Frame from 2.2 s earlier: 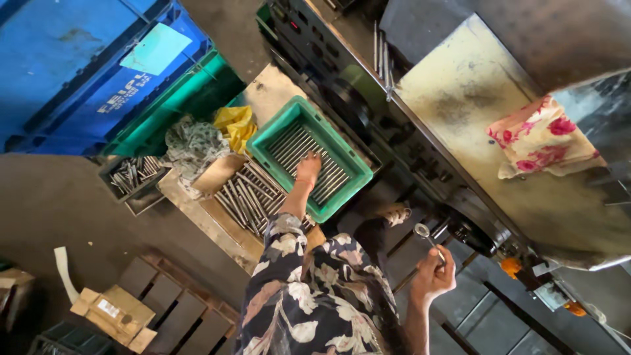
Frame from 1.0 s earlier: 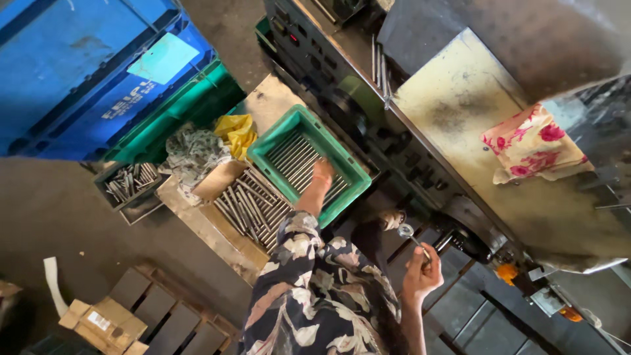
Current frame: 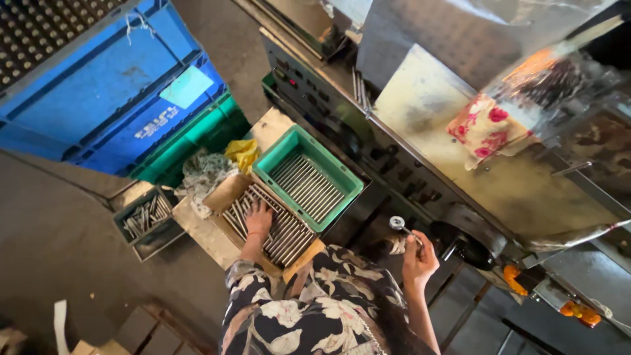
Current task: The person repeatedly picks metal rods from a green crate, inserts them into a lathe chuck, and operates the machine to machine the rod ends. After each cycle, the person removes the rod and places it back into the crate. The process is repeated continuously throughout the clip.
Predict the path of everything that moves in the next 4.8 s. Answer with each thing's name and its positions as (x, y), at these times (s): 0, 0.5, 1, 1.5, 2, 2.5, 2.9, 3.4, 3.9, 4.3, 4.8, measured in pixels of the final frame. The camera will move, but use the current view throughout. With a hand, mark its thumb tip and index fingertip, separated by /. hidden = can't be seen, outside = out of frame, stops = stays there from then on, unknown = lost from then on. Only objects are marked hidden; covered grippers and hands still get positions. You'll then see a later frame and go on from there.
ring-shaped metal drive dog with screw handle: (397, 224) (383, 212) (400, 196) (408, 232) (429, 193) (458, 211) (483, 201) (546, 171) hidden hidden hidden
steel rod: hidden hidden hidden hidden hidden hidden hidden hidden hidden (567, 40) (560, 51)
steel rod: hidden (308, 197) (378, 220) (407, 235) (422, 200) (454, 215) (459, 218) (545, 171) (572, 87) (549, 73) (554, 71)
left hand: (272, 207)/(274, 201) (302, 208)/(303, 202) (395, 207)/(400, 191) (410, 243)/(416, 228) (448, 209)/(442, 204) (480, 227)/(475, 216) (502, 216)/(500, 209) (576, 184)/(567, 178) (601, 47)/(586, 47) (577, 33)/(567, 28) (579, 30)/(571, 27)
right hand: (410, 238)/(415, 232) (398, 226)/(401, 220) (419, 216)/(419, 209) (432, 224)/(428, 247) (447, 219)/(452, 216) (475, 240)/(472, 225) (490, 243)/(474, 246) (563, 213)/(533, 221) outside outside outside

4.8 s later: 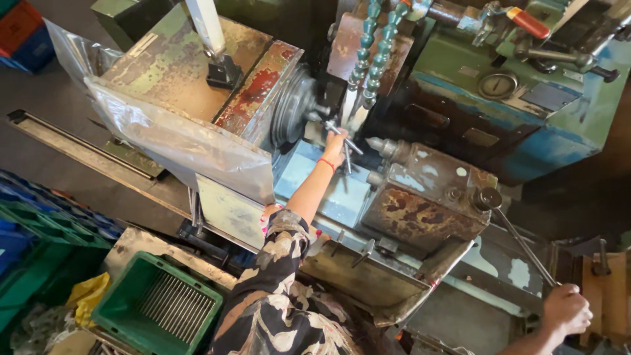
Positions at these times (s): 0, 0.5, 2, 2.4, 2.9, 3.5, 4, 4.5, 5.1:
ring-shaped metal drive dog with screw handle: hidden (344, 121) (324, 124) (323, 122) (323, 122) hidden hidden hidden hidden
ring-shaped metal drive dog with screw handle: (330, 125) hidden (318, 129) (313, 157) (218, 262) (171, 295) (158, 339) (156, 329) (170, 328)
steel rod: (346, 140) (361, 139) (337, 137) (317, 185) (223, 259) (193, 298) (176, 341) (183, 329) (198, 331)
steel rod: (347, 158) (363, 135) (344, 131) (343, 132) (343, 132) hidden hidden hidden hidden
flat metal snap gauge: (364, 252) (364, 252) (364, 252) (364, 252) (364, 252) (248, 297) (191, 326) (205, 337) (206, 347)
long steel tailstock lever: (525, 248) (528, 248) (520, 262) stops
left hand: (351, 122)/(346, 120) (371, 123)/(354, 113) (345, 116)/(328, 116) (330, 167)/(321, 172) (230, 255)/(226, 259) (161, 282)/(165, 270) (148, 320)/(154, 316) (144, 310)/(149, 323) (160, 306)/(163, 316)
right hand: (577, 286)/(567, 299) (586, 286)/(576, 299) (574, 316)/(560, 322) (429, 347)/(427, 352) (390, 261)/(402, 266) (257, 287)/(260, 282) (192, 323)/(202, 323) (209, 332)/(220, 330) (209, 338)/(220, 341)

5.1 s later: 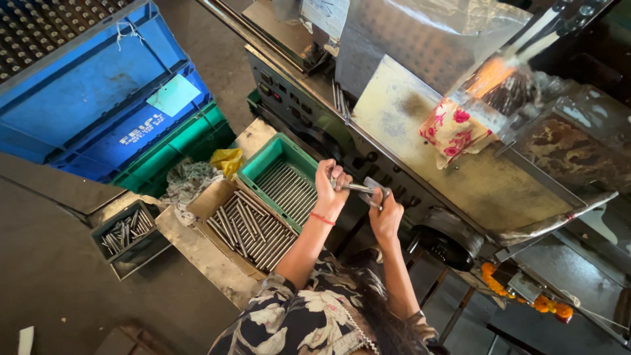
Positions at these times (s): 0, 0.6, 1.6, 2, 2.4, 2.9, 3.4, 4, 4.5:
ring-shaped metal drive dog with screw handle: (332, 178) (345, 178) (323, 152) (368, 161) (352, 170) (337, 176) (349, 149) (417, 203) (398, 206)
steel rod: (355, 187) (368, 186) (346, 162) (368, 163) (353, 171) (337, 177) (332, 178) (293, 185) hidden
flat metal snap gauge: (375, 192) (374, 190) (543, 176) stops
left hand: (329, 158)/(329, 168) (336, 156)/(339, 167) (339, 144)/(338, 150) (382, 164)/(376, 166) (371, 164)/(359, 178) (353, 163)/(341, 178) (340, 177)/(333, 179) (282, 190)/(284, 185) (258, 213)/(252, 220)
right hand: (375, 189)/(377, 197) (372, 191)/(375, 194) (534, 175)/(535, 179) (491, 173)/(488, 172) (387, 177)/(377, 185) (360, 177)/(359, 174) (369, 160)/(369, 158) (432, 214)/(432, 216) (413, 217)/(415, 215)

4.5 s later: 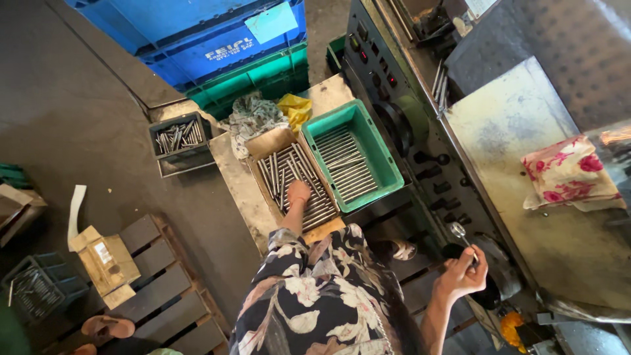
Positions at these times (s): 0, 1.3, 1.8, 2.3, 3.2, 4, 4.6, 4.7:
ring-shaped metal drive dog with screw handle: (457, 230) (442, 232) (478, 216) (500, 229) outside outside outside outside
steel rod: hidden (432, 229) (449, 224) (489, 230) outside outside outside outside
left hand: (307, 175)/(298, 179) (452, 252)/(466, 238) (505, 242)/(497, 235) (537, 256)/(529, 248) outside outside outside outside
right hand: (470, 249)/(471, 247) (475, 242)/(462, 257) (490, 248)/(501, 250) (517, 270)/(515, 262) outside outside outside outside

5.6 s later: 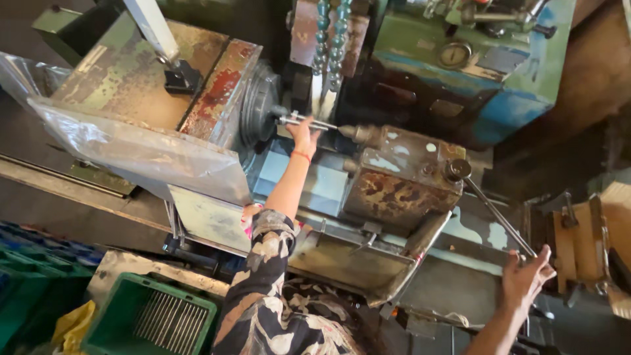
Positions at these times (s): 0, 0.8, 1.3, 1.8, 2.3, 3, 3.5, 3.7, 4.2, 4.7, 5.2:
ring-shaped metal drive dog with screw handle: (285, 120) (246, 306) (216, 318) (222, 313) (220, 307) (223, 300) (238, 278) (243, 278) (259, 278) (298, 287) (208, 297)
steel rod: (305, 123) (260, 308) (225, 311) (228, 307) (224, 301) (228, 294) (242, 272) (247, 274) (262, 273) (302, 280) (209, 298)
long steel tailstock lever: (501, 218) (497, 241) stops
left hand: (312, 110)/(293, 107) (267, 303)/(271, 299) (224, 315)/(223, 310) (232, 308)/(230, 304) (227, 307)/(227, 300) (229, 299)/(231, 290) (244, 277)/(245, 270) (248, 274)/(249, 268) (262, 276)/(265, 268) (306, 275)/(304, 270) (232, 278)/(229, 285)
right hand: (531, 255)/(526, 260) (273, 315)/(274, 305) (358, 310)/(350, 305) (371, 309)/(363, 301) (391, 309)/(379, 301) (375, 303)/(361, 295) (373, 293)/(357, 282) (373, 308)/(360, 302) (435, 349)/(419, 335) (305, 301)/(314, 281) (248, 294)/(247, 299)

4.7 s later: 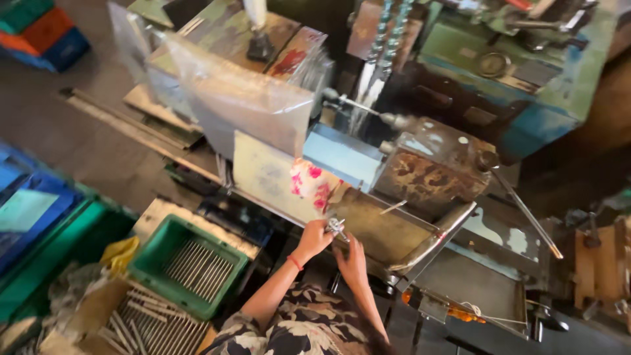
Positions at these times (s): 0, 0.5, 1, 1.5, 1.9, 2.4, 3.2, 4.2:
ring-shaped metal drive dog with screw handle: (335, 227) (261, 221) (216, 256) (193, 245) (247, 229) (269, 256) (234, 251) (305, 261)
steel rod: (338, 224) (261, 222) (211, 258) (197, 249) (174, 269) hidden hidden hidden
steel rod: hidden hidden hidden hidden hidden hidden (213, 263) (276, 299)
left hand: (338, 228)/(336, 225) (276, 217)/(272, 223) (224, 241)/(208, 257) (206, 241)/(209, 247) (184, 266)/(187, 264) (145, 303)/(143, 308) (217, 262)/(213, 260) (316, 277)/(311, 273)
right hand: (336, 246)/(347, 230) (288, 230)/(285, 236) (242, 237)/(239, 246) (207, 239)/(209, 237) (263, 234)/(268, 235) (284, 262)/(287, 263) (254, 259)/(255, 253) (333, 280)/(334, 281)

